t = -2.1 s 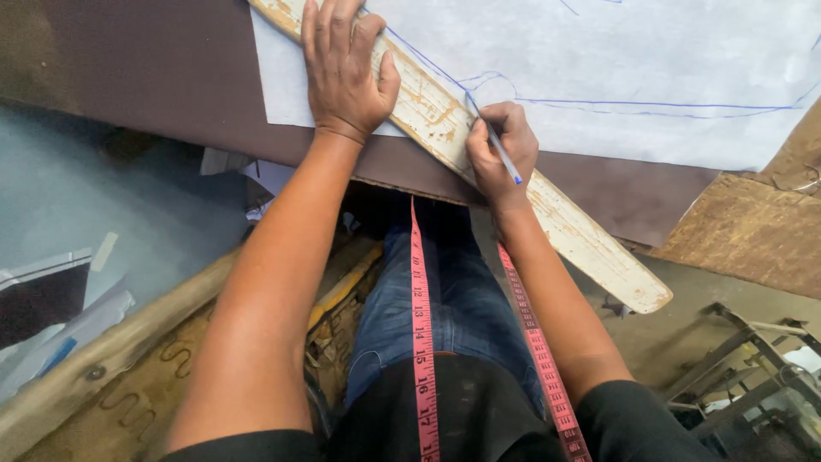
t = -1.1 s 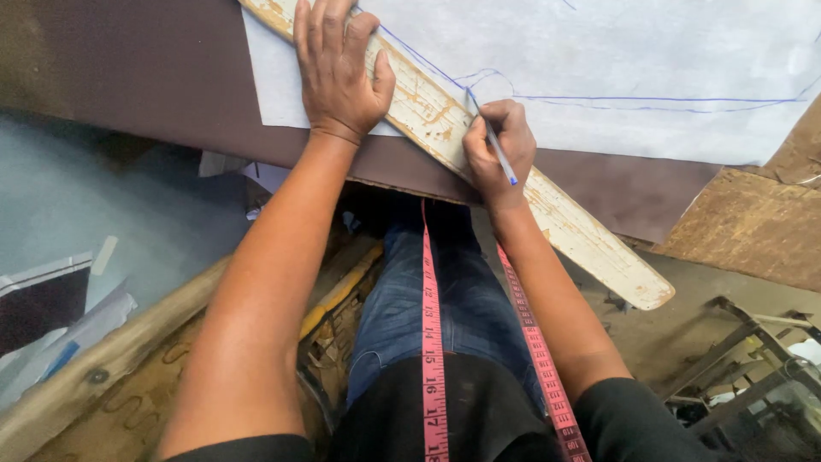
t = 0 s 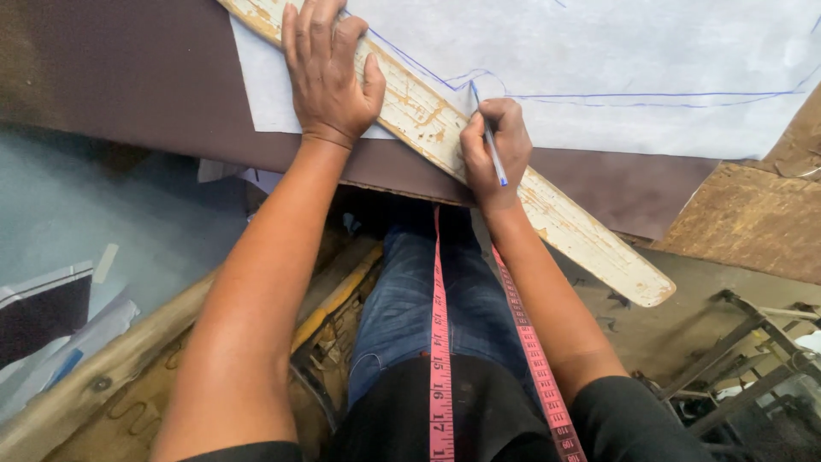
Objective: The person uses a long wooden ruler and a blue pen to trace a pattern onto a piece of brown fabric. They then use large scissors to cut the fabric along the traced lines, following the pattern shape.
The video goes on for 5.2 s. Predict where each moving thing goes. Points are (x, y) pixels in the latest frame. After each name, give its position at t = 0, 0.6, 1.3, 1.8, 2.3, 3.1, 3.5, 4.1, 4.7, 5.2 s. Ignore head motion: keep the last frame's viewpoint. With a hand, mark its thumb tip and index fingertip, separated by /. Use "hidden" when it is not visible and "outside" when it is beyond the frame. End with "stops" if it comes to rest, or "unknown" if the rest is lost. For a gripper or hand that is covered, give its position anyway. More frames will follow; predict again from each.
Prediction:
blue pen: (489, 135) (496, 133) (545, 152) (533, 147) (527, 136) (516, 126) (509, 128) (504, 130) (543, 144) (536, 191)
right hand: (482, 120)/(487, 109) (495, 116)/(499, 107) (531, 131)/(535, 116) (522, 126)/(524, 113) (518, 111)/(517, 101) (501, 104)/(500, 97) (490, 111)/(488, 100) (483, 116)/(480, 107) (525, 118)/(519, 110) (520, 175)/(530, 154)

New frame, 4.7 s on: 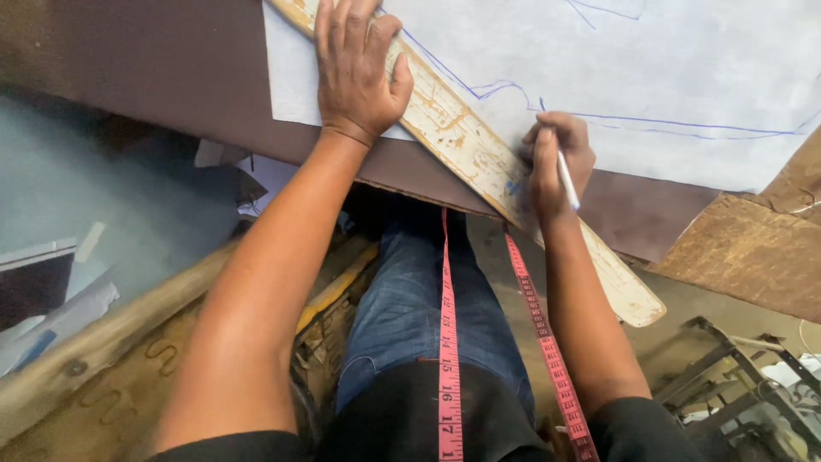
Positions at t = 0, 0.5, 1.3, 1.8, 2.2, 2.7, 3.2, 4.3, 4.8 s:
long wooden ruler: (455, 136) (452, 142) (446, 172) (477, 201) (497, 246) (134, 9) outside hidden hidden
blue pen: (561, 159) (543, 213) (487, 255) (555, 353) (601, 384) (614, 374) (611, 376) outside outside
white pattern sheet: (552, 60) (552, 60) (552, 60) (552, 60) (552, 60) (552, 60) (552, 60) (600, 44) (581, 65)
left hand: (405, 59)/(398, 31) (396, 59)/(390, 42) (364, 153)/(354, 72) (391, 191)/(412, 136) (372, 291)/(357, 244) (228, 180)/(168, 182) (161, 60)/(91, 63) (561, 118)/(547, 131) (483, 136)/(476, 150)
right hand: (546, 133)/(540, 124) (534, 188)/(546, 168) (480, 218)/(476, 205) (535, 309)/(531, 295) (586, 340)/(583, 328) (598, 328)/(595, 317) (595, 344)/(598, 329) outside outside

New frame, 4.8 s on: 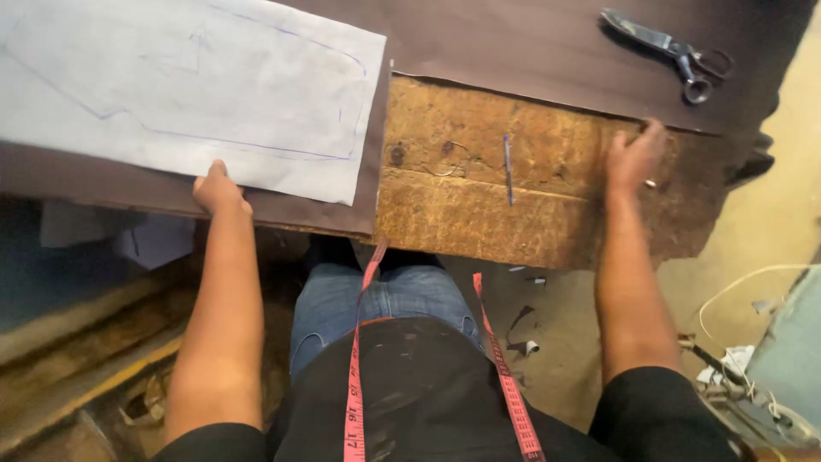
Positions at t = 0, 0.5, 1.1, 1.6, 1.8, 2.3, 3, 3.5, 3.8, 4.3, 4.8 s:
white pattern sheet: (186, 83) (205, 131) (205, 140) (205, 143) (205, 142) (237, 141) (269, 143) (276, 147) (274, 152) stops
large scissors: (670, 50) (667, 48) (677, 41) (672, 43) (628, 62) (390, 242) (400, 233) (346, 229) (351, 229) (355, 230) (326, 228)
left hand: (218, 162)/(218, 174) (211, 197)/(211, 199) (286, 221)/(285, 214) (291, 222)/(290, 214) (298, 220)/(300, 215) (323, 210)/(327, 211) (323, 203)/(323, 204) (320, 203)/(323, 209) stops
right hand: (621, 136)/(643, 122) (673, 93)/(685, 70) (693, 91)/(710, 82) (662, 97)/(684, 88) (614, 102)/(619, 98) (434, 274)/(446, 263) (436, 254)/(453, 245) (384, 253)/(402, 244) (384, 249)/(404, 241) (390, 252)/(411, 242) (360, 256)/(383, 247)

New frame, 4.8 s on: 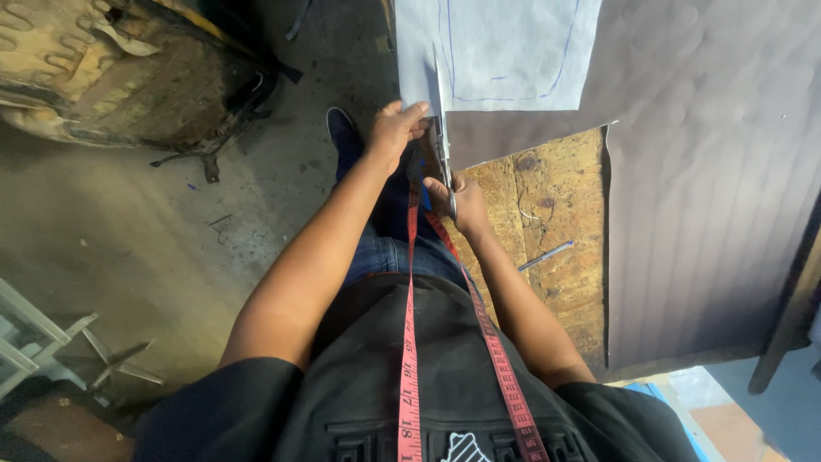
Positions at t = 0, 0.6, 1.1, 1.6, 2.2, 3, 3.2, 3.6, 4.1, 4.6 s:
white pattern sheet: (495, 45) (494, 41) (497, 36) (498, 24) (505, 4) outside outside outside outside outside
large scissors: (443, 139) (439, 111) (436, 97) (435, 74) (435, 35) outside outside outside outside outside
left hand: (429, 103)/(421, 104) (431, 103)/(424, 105) (431, 103)/(427, 105) (431, 102)/(428, 110) (433, 107)/(430, 109) (429, 111)/(427, 113) (429, 110)/(427, 112) (429, 110)/(427, 112) (429, 110)/(427, 111) (412, 96)/(408, 92)
right hand: (419, 181)/(436, 197) (413, 153)/(431, 169) (413, 139)/(432, 155) (412, 124)/(428, 140) (410, 88)/(428, 108) (407, 52)/(431, 75) (405, 19)/(429, 48) (406, 19)/(429, 43) outside/(430, 17) outside/(431, 20)

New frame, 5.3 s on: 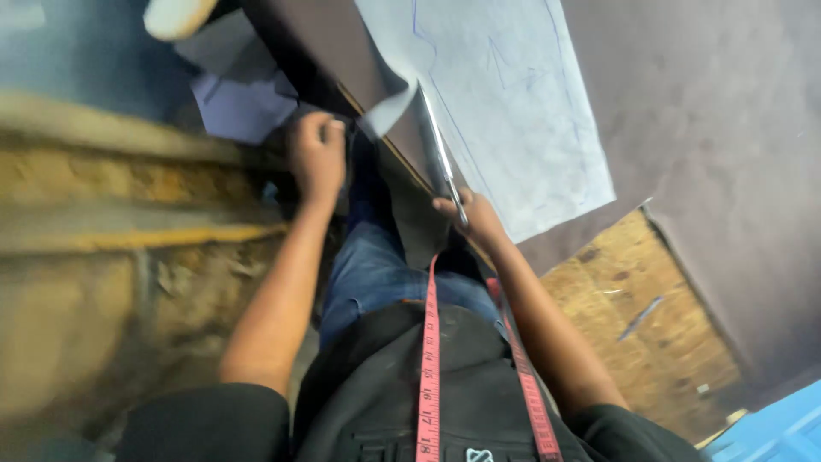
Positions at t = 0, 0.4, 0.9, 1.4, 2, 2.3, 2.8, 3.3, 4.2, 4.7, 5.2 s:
white pattern sheet: (500, 83) (502, 78) (506, 116) (489, 99) (485, 103) (485, 101) (485, 102) (486, 99) (485, 73) (499, 67) (491, 61)
large scissors: (441, 154) (407, 158) (389, 144) (377, 136) (373, 140) (372, 137) (376, 135) (383, 134) (410, 138) (429, 140) (446, 129)
left hand: (335, 127)/(325, 122) (400, 77)/(399, 95) (396, 81)/(387, 91) (392, 83)/(383, 91) (391, 81)/(380, 91) (392, 80)/(380, 89) (392, 80)/(380, 90) (391, 80)/(381, 89) (394, 84)/(386, 95) (400, 79)/(392, 91) (399, 80)/(392, 90)
right hand: (429, 206)/(450, 214) (373, 196)/(380, 215) (352, 171)/(359, 191) (334, 152)/(335, 174) (329, 152)/(329, 174) (328, 151)/(328, 175) (331, 148)/(330, 171) (337, 156)/(337, 176) (378, 171)/(384, 192) (407, 182)/(415, 199) (431, 179)/(440, 192)

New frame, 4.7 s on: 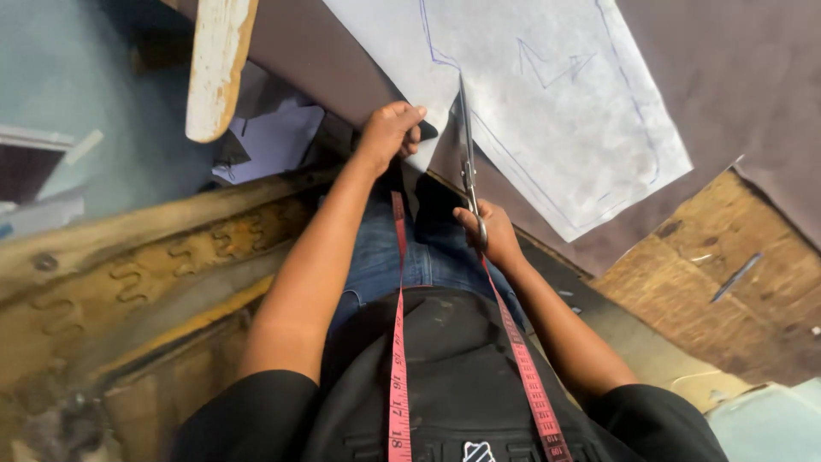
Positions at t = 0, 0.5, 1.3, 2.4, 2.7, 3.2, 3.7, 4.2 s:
white pattern sheet: (532, 77) (522, 73) (515, 62) (511, 63) (514, 65) (514, 63) (514, 61) (513, 56)
large scissors: (468, 163) (485, 159) (496, 148) (507, 130) (510, 124) (517, 108) (522, 98) (518, 89)
right hand: (455, 212)/(467, 226) (481, 215)/(492, 224) (502, 194)/(528, 197) (523, 176)/(553, 173) (530, 169)/(559, 166) (543, 150)/(576, 138) (555, 134)/(594, 109) (553, 123)/(586, 103)

